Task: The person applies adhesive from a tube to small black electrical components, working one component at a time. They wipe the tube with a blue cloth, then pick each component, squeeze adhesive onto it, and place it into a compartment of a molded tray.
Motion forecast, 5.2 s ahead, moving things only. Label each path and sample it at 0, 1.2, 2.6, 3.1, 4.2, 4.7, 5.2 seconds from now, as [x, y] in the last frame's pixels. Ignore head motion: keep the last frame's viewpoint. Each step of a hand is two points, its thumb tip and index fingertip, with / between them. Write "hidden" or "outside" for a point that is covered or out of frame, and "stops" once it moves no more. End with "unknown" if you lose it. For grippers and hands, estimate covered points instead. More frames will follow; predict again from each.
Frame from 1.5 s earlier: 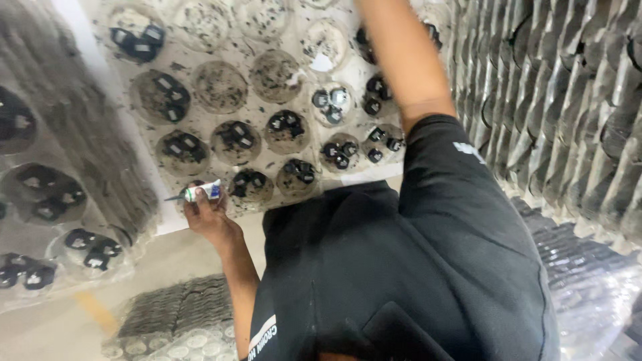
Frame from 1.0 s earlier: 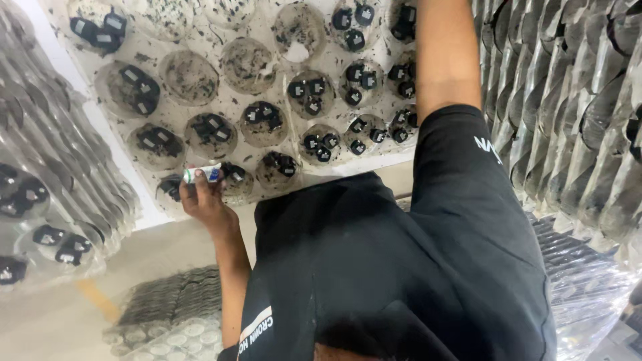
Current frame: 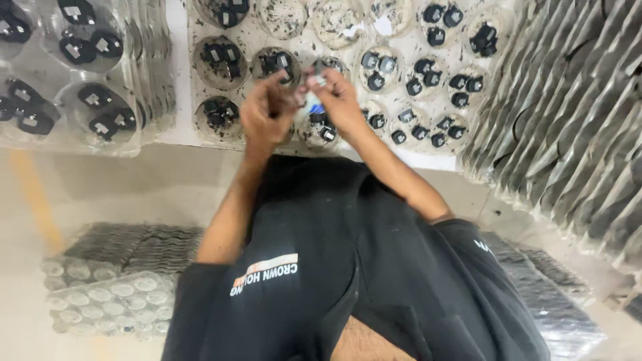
white and blue adhesive tube: [315, 96] [331, 133] [372, 138] [398, 128] [481, 198] [478, 209] [472, 207]
small black electrical component: hidden outside outside [309, 17] [434, 153] stops
left hand: [291, 97]/[280, 74] outside outside [309, 23]/[301, 5] [435, 162]/[442, 133] [428, 170]/[440, 145] [427, 171]/[435, 142]
right hand: [310, 82]/[303, 72] [318, 130]/[316, 117] [368, 133]/[373, 120] [396, 133]/[402, 113] [470, 197]/[506, 211] [468, 208]/[502, 232] [465, 215]/[489, 230]

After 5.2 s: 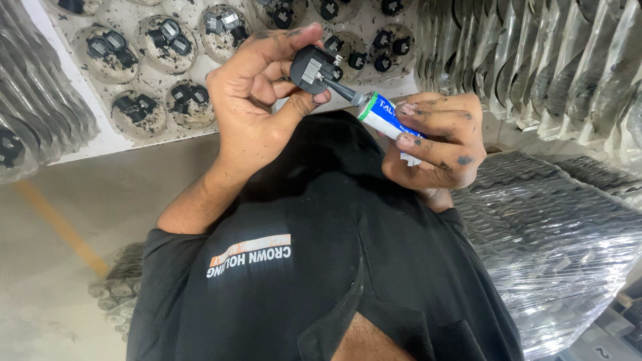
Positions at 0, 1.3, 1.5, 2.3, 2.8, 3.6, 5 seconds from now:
white and blue adhesive tube: [384, 116] [389, 111] [389, 111] [469, 80] [457, 77] [425, 71] [432, 65]
small black electrical component: [314, 69] [324, 86] [324, 85] [244, 21] [235, 27] [294, 25] hidden
left hand: [321, 90]/[304, 49] [322, 109]/[330, 65] [319, 109]/[331, 66] [253, 33]/[235, 10] [251, 34]/[237, 20] [301, 30]/[288, 29] [275, 29]/[252, 18]
right hand: [387, 129]/[403, 137] [387, 111]/[414, 132] [387, 110]/[412, 131] [464, 87]/[503, 100] [453, 84]/[489, 91] [419, 83]/[459, 84] [427, 77]/[465, 77]

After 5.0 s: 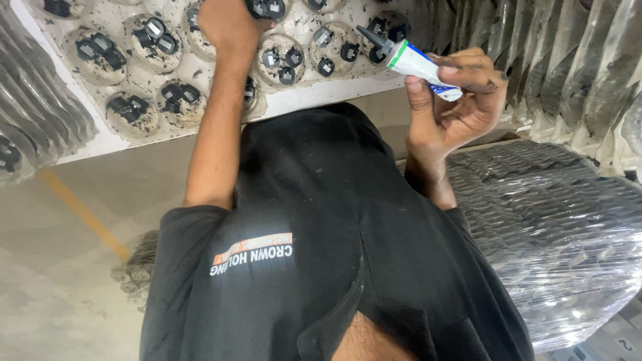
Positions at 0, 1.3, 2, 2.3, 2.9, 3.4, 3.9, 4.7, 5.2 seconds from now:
white and blue adhesive tube: [415, 63] [410, 40] [294, 90] [281, 97] [340, 103] [329, 118] [327, 125] [333, 117] [325, 120]
small black electrical component: hidden hidden hidden hidden [232, 45] [250, 68] [257, 72] [265, 83] [264, 88]
right hand: [410, 77]/[449, 77] [409, 52]/[443, 47] [300, 99]/[319, 85] [285, 106]/[304, 90] [337, 106]/[361, 113] [335, 121]/[347, 138] [333, 129]/[342, 149] [335, 127]/[356, 144] [327, 128]/[342, 144]

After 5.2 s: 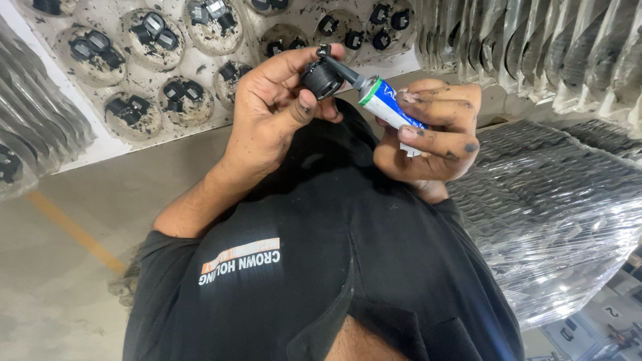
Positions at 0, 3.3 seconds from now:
white and blue adhesive tube: [386, 105] [350, 99]
right hand: [383, 114]/[411, 128] [345, 106]/[370, 106]

